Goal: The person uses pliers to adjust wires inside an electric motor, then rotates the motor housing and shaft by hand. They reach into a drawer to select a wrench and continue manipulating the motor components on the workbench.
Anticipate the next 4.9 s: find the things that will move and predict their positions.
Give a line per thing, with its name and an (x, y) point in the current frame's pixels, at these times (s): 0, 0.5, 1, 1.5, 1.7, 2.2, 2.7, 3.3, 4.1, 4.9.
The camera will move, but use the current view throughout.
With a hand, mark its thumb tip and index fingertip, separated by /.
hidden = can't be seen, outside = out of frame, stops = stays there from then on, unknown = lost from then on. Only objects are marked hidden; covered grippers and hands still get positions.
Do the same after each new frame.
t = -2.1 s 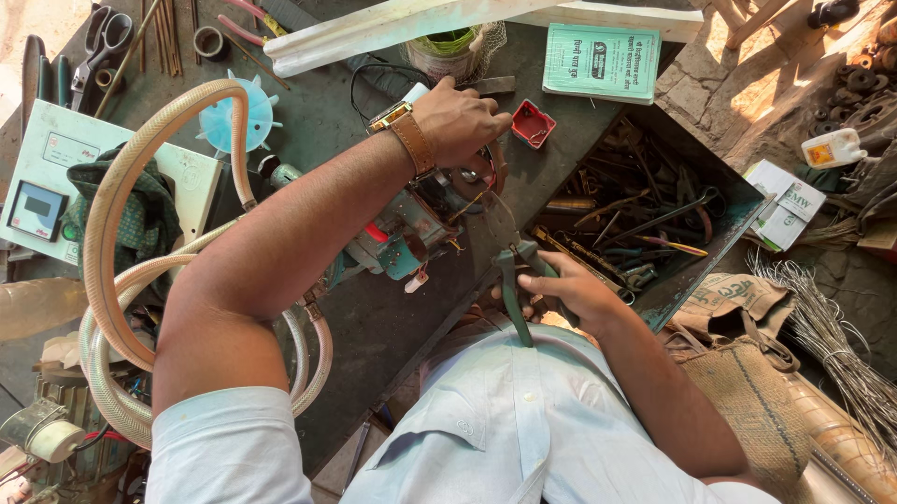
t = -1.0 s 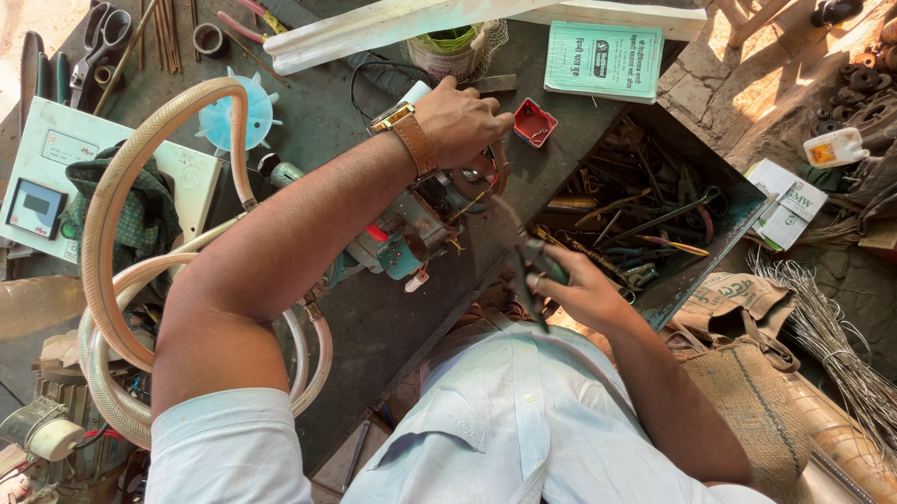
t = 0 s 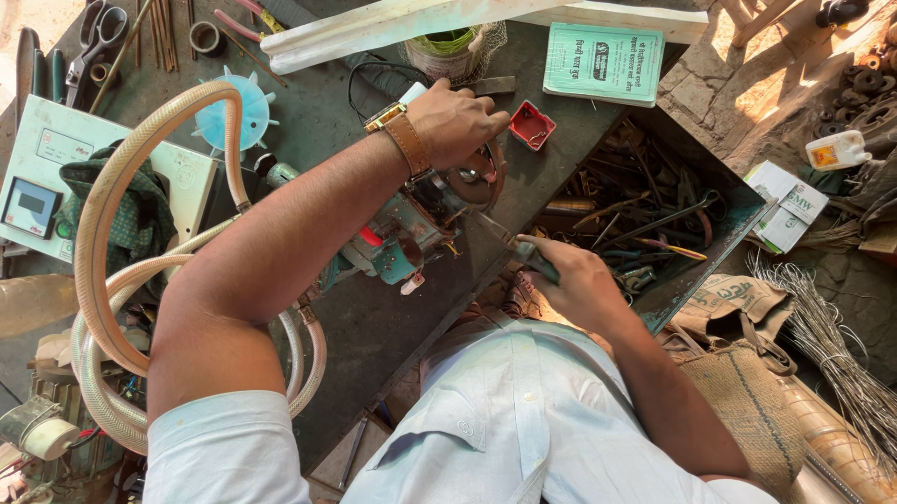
green-handled pliers: (521, 249) (533, 260) (555, 226) (554, 153) (544, 153) (536, 157) (527, 162) (527, 123) (539, 156) (465, 226)
round motor end cover: (471, 171) (471, 171) (471, 171) (494, 191) (488, 192) (480, 183) (479, 184) (479, 166) (487, 176) (477, 178)
left hand: (489, 183)/(495, 128) (517, 177)/(485, 131) (493, 107)/(483, 117) (517, 146)/(520, 147) (510, 144)/(516, 144) (444, 129)/(435, 135) (417, 136)/(441, 136) (424, 133)/(433, 131) (428, 144)/(425, 146) (445, 126)/(450, 139)
right hand: (527, 277)/(524, 240) (540, 286)/(530, 277) (555, 287)/(547, 234) (526, 204)/(559, 155) (513, 204)/(545, 155) (508, 208)/(542, 154) (506, 210)/(535, 154) (521, 163)/(533, 114) (532, 207)/(541, 157) (486, 255)/(465, 219)

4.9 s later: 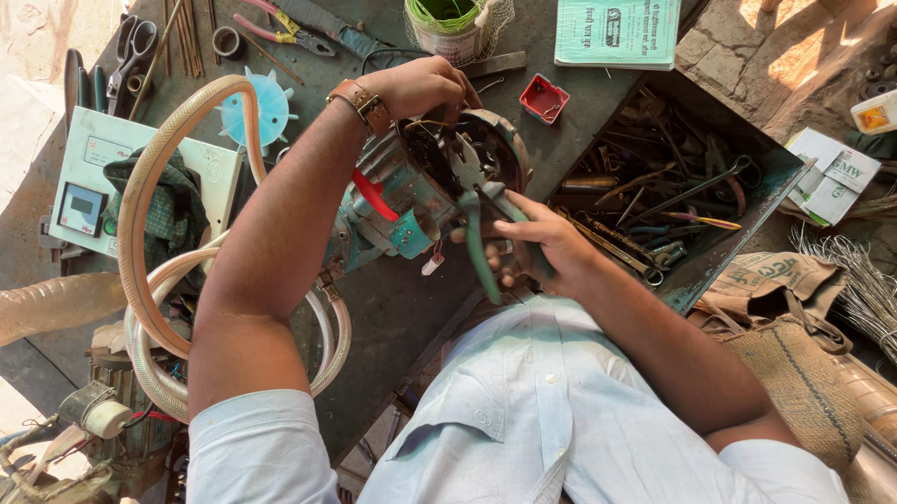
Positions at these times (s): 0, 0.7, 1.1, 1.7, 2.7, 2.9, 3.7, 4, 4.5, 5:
green-handled pliers: (481, 199) (471, 188) (472, 187) (496, 188) (512, 178) (512, 185) (486, 185) (489, 178) (503, 180) (521, 152)
left hand: (457, 104)/(463, 118) (461, 92)/(448, 120) (460, 94)/(443, 118) (457, 114)/(470, 113) (470, 118)/(460, 118) (470, 116)/(474, 113) (472, 115)/(479, 109) (469, 113)/(477, 109) (474, 124)/(474, 116) (473, 122)/(474, 115)
right hand: (503, 225)/(480, 193) (487, 211)/(467, 185) (483, 204)/(467, 187) (508, 237)/(493, 185) (529, 216)/(528, 155) (531, 215)/(516, 177) (505, 211)/(485, 179) (515, 222)/(489, 177) (514, 240)/(502, 172) (551, 183)/(508, 156)

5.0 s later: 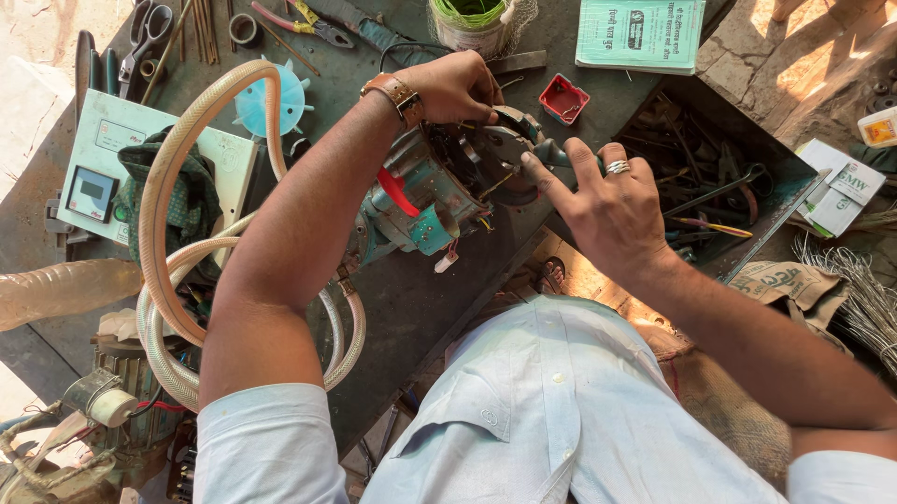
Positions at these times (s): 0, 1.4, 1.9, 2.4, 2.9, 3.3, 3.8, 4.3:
green-handled pliers: (544, 151) (512, 183) (514, 183) (530, 185) (512, 188) (507, 184) (517, 177) (526, 188)
left hand: (493, 119)/(494, 113) (497, 114)/(498, 112) (493, 115)/(497, 112) (486, 119)/(490, 117) (466, 104)/(491, 121) (477, 105)/(489, 120) (475, 107)/(491, 118) (468, 105)/(495, 119)
right hand: (572, 184)/(531, 155) (558, 233)/(513, 187) (548, 238)/(508, 171) (540, 234)/(530, 170) (539, 227)/(524, 185) (536, 217)/(521, 185) (527, 233)/(517, 164) (540, 239)/(525, 174)

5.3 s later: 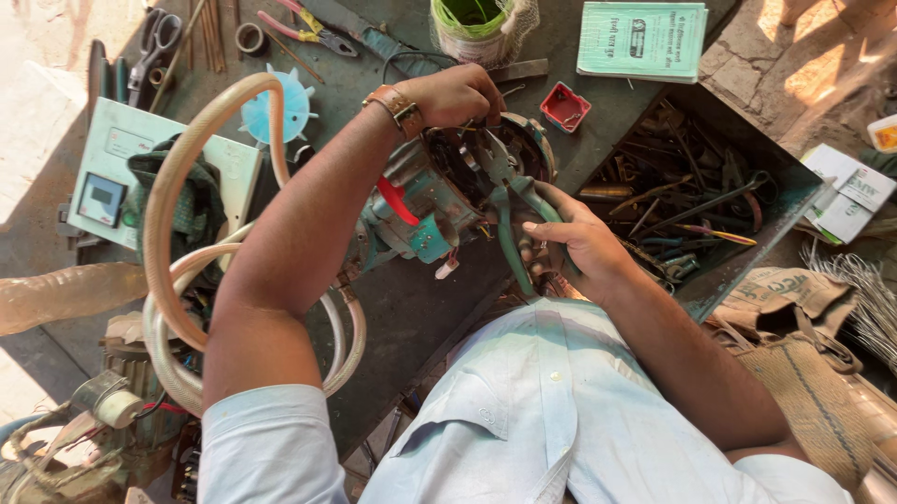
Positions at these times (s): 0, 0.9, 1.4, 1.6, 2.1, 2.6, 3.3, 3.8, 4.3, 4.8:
green-handled pliers: (510, 193) (528, 177) (546, 195) (546, 190) (523, 188) (509, 192) (505, 192) (506, 186) (507, 182) (510, 173)
left hand: (484, 114)/(499, 125) (480, 119)/(499, 127) (488, 130)/(501, 127) (490, 132)/(503, 125) (487, 132)/(500, 121) (488, 129)/(498, 122) (487, 123)/(498, 121) (479, 116)/(498, 122) stops
right hand: (531, 229)/(522, 185) (572, 240)/(540, 167) (559, 237)/(549, 185) (569, 238)/(556, 179) (552, 245)/(521, 201) (536, 240)/(504, 202) (530, 235)/(505, 205) (528, 223)/(507, 195) (522, 210)/(501, 193) (538, 239)/(509, 189)

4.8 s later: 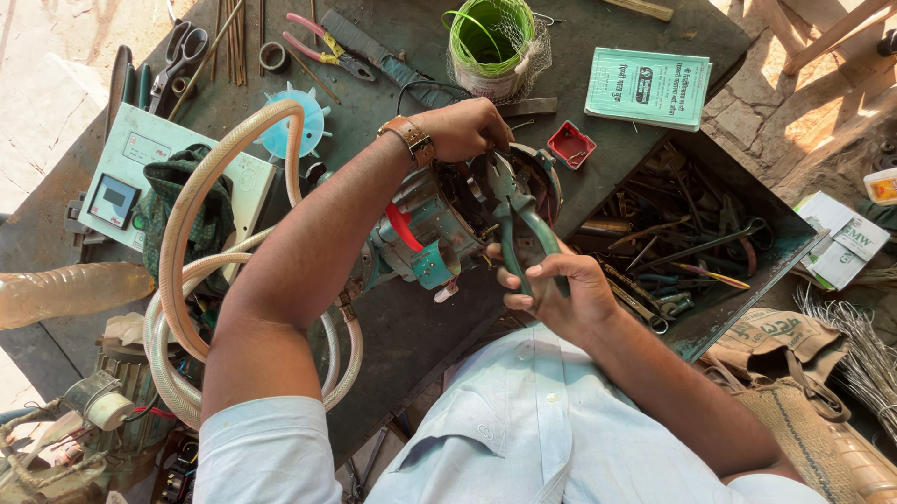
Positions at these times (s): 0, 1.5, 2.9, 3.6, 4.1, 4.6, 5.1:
green-handled pliers: (514, 207) (625, 189) (666, 251) hidden hidden hidden hidden
round motor end cover: (520, 188) (520, 188) (520, 188) (515, 193) (522, 191) (520, 186) (540, 201)
left hand: (485, 148)/(508, 150) (485, 171)/(507, 154) (501, 167)/(504, 152) (518, 164)/(505, 152) (517, 151)/(507, 154) (515, 143)/(496, 143) (558, 87)/(551, 77)
right hand: (538, 274)/(513, 222) (621, 257)/(642, 178) (664, 281)/(683, 255) (632, 244)/(637, 218) (559, 213)/(559, 176) (544, 212)/(544, 190) (564, 225)/(563, 213)

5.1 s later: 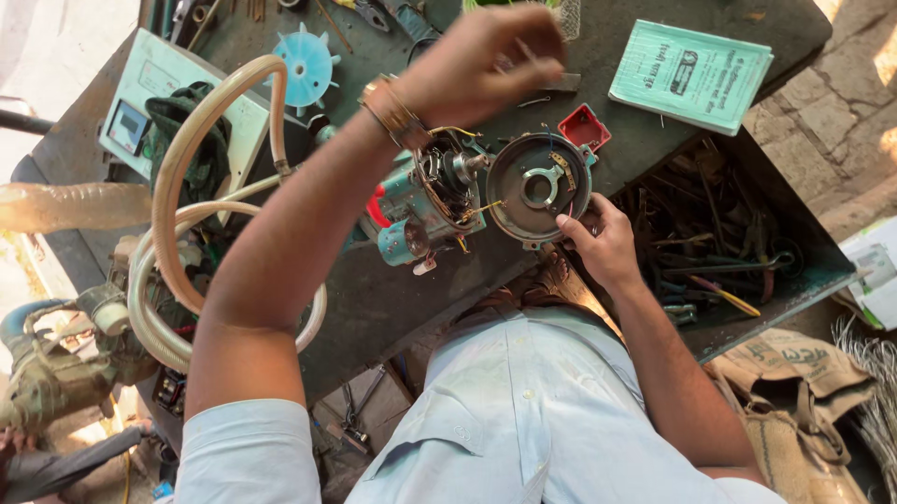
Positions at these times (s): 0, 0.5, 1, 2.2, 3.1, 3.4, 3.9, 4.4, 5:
round motor end cover: (540, 188) (537, 186) (558, 223) (588, 145) stops
teal electric pump motor with hoses: (413, 203) (413, 203) (400, 186) (408, 185) (403, 186) (406, 184) (408, 183) stops
left hand: (553, 72)/(550, 58) (470, 147)/(463, 120) (354, 198)/(331, 180) (403, 209)/(381, 166) (400, 211)/(385, 173) (401, 212)/(385, 174) (402, 215)/(387, 174) (402, 215)/(388, 176) (404, 213)/(374, 182)
right hand: (559, 218)/(563, 204) (563, 203)/(561, 199) (589, 244)/(581, 242) (616, 154)/(642, 169) (509, 161)/(489, 150) (529, 140)/(520, 132) (482, 116)/(483, 106) (465, 113)/(480, 106) (549, 162)/(549, 154)

